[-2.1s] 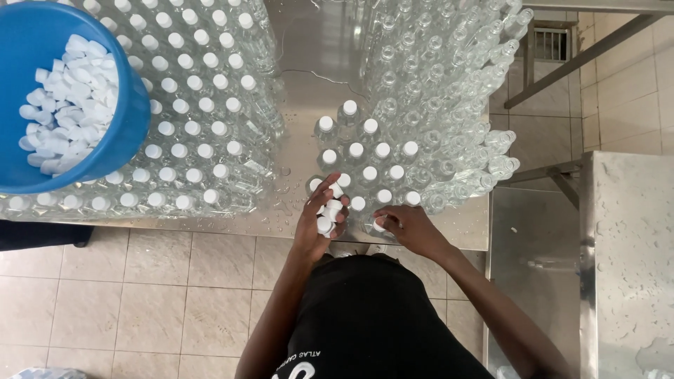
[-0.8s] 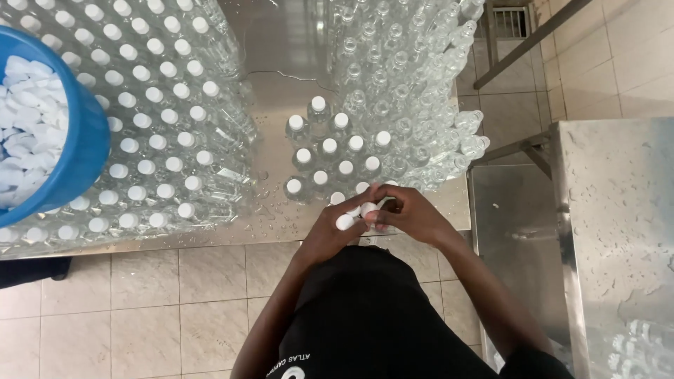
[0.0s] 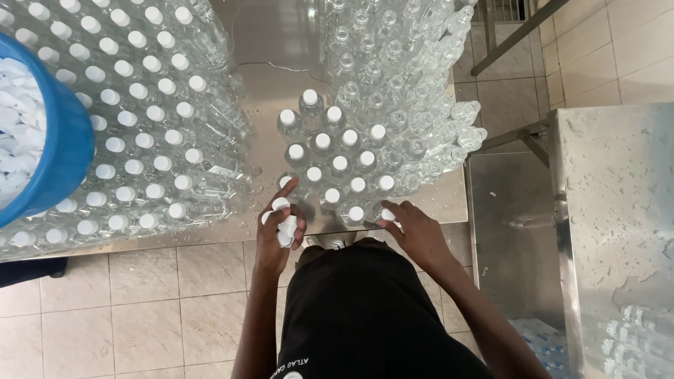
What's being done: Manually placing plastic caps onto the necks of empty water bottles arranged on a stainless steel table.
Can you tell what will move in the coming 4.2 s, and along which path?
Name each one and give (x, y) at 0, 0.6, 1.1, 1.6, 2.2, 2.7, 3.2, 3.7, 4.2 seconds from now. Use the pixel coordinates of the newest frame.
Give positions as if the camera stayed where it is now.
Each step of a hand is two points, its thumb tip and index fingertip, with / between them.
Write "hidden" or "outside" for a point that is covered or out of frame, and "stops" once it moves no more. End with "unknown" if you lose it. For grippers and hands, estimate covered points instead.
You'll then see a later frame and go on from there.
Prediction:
handful of white bottle caps: (282, 223) (314, 228) (347, 247) (366, 240) (252, 224) (248, 198) (338, 191) (346, 199) (340, 208)
white bottle cap: hidden hidden hidden (390, 211) (395, 155) stops
left hand: (289, 211)/(296, 182) (310, 210)/(332, 188) (356, 226)/(380, 196) (384, 226)/(390, 192) (232, 197)/(250, 209) (232, 179)/(246, 183) (331, 162)/(338, 175) (345, 174)/(351, 180) (336, 176)/(344, 192)
right hand: (384, 222)/(382, 204) (383, 211)/(379, 205) (393, 215)/(396, 199) (395, 215)/(388, 198) (395, 157)/(394, 153) (388, 156)/(387, 156) (351, 195)/(347, 174) (415, 179)/(419, 154) (413, 183)/(409, 173)

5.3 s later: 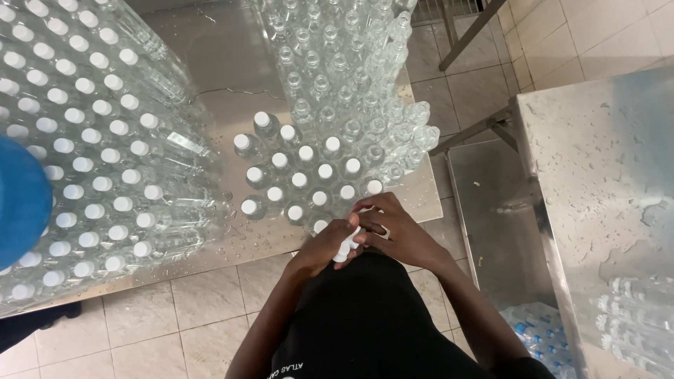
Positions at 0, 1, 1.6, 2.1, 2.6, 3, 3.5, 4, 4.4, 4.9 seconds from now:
handful of white bottle caps: (347, 245) (318, 232) (320, 227) (323, 244) (282, 217) (312, 207) (329, 205) (326, 211) (306, 217) (308, 217)
white bottle cap: hidden hidden hidden (349, 202) (375, 151) stops
white bottle cap: hidden hidden hidden hidden hidden hidden hidden (339, 173) (352, 127) (350, 126)
left hand: (357, 213)/(364, 245) (317, 209)/(324, 198) (324, 200)/(343, 192) (336, 215)/(358, 217) (284, 209)/(289, 190) (313, 197)/(317, 181) (323, 189)/(334, 174) (320, 194)/(331, 179) (308, 209)/(308, 185) (308, 200)/(311, 186)
right hand: (356, 237)/(349, 218) (399, 164)/(392, 166) (399, 164)/(397, 164) (347, 215)/(351, 191) (369, 160)/(373, 149) (369, 149)/(367, 149) (364, 159)/(359, 145) (344, 188)/(336, 165) (352, 137)/(348, 123) (347, 125)/(347, 125)

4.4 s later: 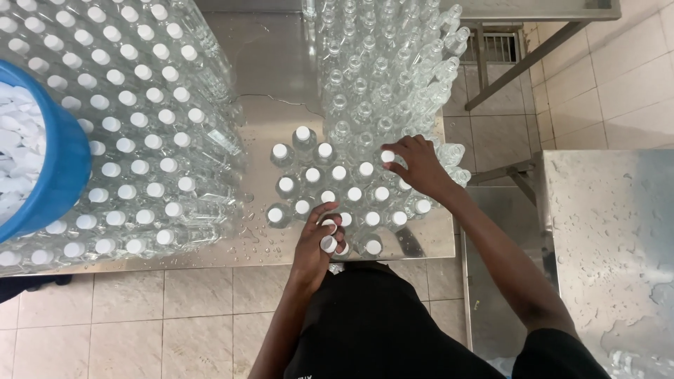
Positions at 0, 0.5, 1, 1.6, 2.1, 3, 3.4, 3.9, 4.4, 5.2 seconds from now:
handful of white bottle caps: (329, 236) (331, 235) (346, 232) (326, 244) hidden hidden hidden hidden hidden hidden
white bottle cap: hidden hidden hidden hidden (292, 253) (320, 208) (338, 135) (342, 126) stops
left hand: (333, 228)/(336, 204) (334, 219)/(338, 206) (343, 207)/(354, 210) (307, 205)/(335, 204) (284, 223)/(298, 220) (305, 197)/(315, 180) (286, 202)/(287, 180) outside/(14, 189) (41, 179)/(8, 132) (73, 165)/(66, 133)
right hand: (385, 165)/(383, 150) (381, 152)/(381, 152) (384, 158)/(384, 147) (359, 145)/(358, 130) (360, 140)/(365, 136) (325, 224)/(321, 197) (336, 146)/(334, 125) (338, 133)/(337, 126) (347, 125)/(340, 128) (348, 131)/(345, 110)

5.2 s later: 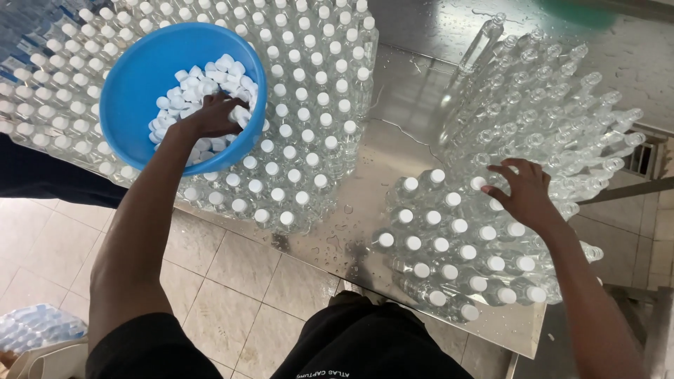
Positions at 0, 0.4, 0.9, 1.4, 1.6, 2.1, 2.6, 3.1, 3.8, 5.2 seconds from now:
handful of white bottle caps: (238, 114) (222, 103) (167, 69) (179, 72) (196, 77) (234, 98) (384, 241) (375, 243) (459, 283) (475, 310)
white bottle cap: hidden hidden hidden hidden hidden hidden (409, 236) (572, 290) stops
left hand: (244, 133)/(248, 106) (233, 111)/(223, 94) (148, 50)/(162, 49) (175, 60)/(168, 47) (193, 87)/(192, 73) (214, 78)/(231, 75) (391, 231)/(395, 217) (379, 234)/(382, 218) (472, 279)/(469, 266) (494, 302)/(503, 300)
right hand: (485, 191)/(488, 170) (524, 211)/(529, 189) (527, 235)/(529, 214) (512, 245)/(515, 225) (510, 253)/(511, 233) (479, 250)/(479, 229) (401, 243)/(405, 219) (561, 290)/(577, 283) (570, 288)/(563, 277) (524, 314)/(519, 290)

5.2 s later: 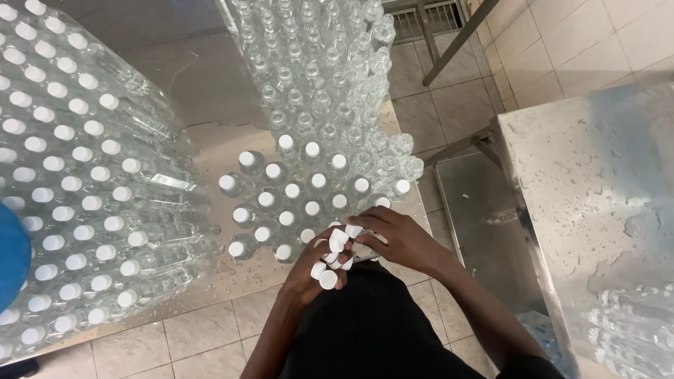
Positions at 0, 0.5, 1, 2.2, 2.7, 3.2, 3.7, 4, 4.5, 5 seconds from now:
handful of white bottle caps: (332, 258) (321, 251) (321, 253) (324, 259) (318, 261) (334, 251) (347, 250) (339, 251) (341, 249) (355, 252)
white bottle cap: (354, 230) (392, 161) (389, 161) hidden (389, 162) stops
left hand: (339, 242)/(351, 232) (323, 234)/(336, 221) (325, 234)/(335, 221) (327, 238)/(339, 229) (320, 239)/(332, 231) (339, 229)/(344, 225) (348, 219)/(359, 225) (338, 219)/(352, 225) (341, 219)/(354, 223) (347, 208)/(380, 223)
right hand: (360, 238)/(347, 220) (391, 168)/(391, 156) (389, 164)/(381, 159) (360, 170)/(359, 154) (358, 163)/(356, 155) (357, 193)/(348, 177) (418, 167)/(419, 153) (410, 166)/(413, 159) (415, 163)/(408, 160) (360, 234)/(357, 215)

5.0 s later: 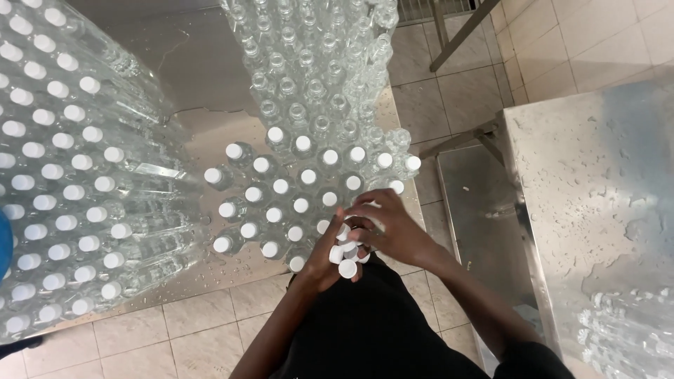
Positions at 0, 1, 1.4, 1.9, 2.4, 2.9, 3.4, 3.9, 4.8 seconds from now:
handful of white bottle caps: (344, 254) (327, 242) (332, 238) (331, 243) (330, 243) (328, 244) (327, 243) (329, 235) (323, 238)
left hand: (338, 208)/(371, 224) (326, 214)/(339, 216) (331, 209)/(344, 211) (333, 216)/(344, 217) (331, 216)/(342, 216) (328, 215)/(339, 217) (326, 215)/(336, 216) (328, 208)/(338, 208) (316, 214)/(324, 213)
right hand: (350, 236)/(348, 216) (400, 134)/(394, 130) (396, 135)/(393, 130) (404, 128)/(400, 124) (403, 136)/(398, 131) (401, 138)/(400, 129) (404, 128)/(396, 126) (403, 131)/(396, 125) (376, 131)/(374, 130)

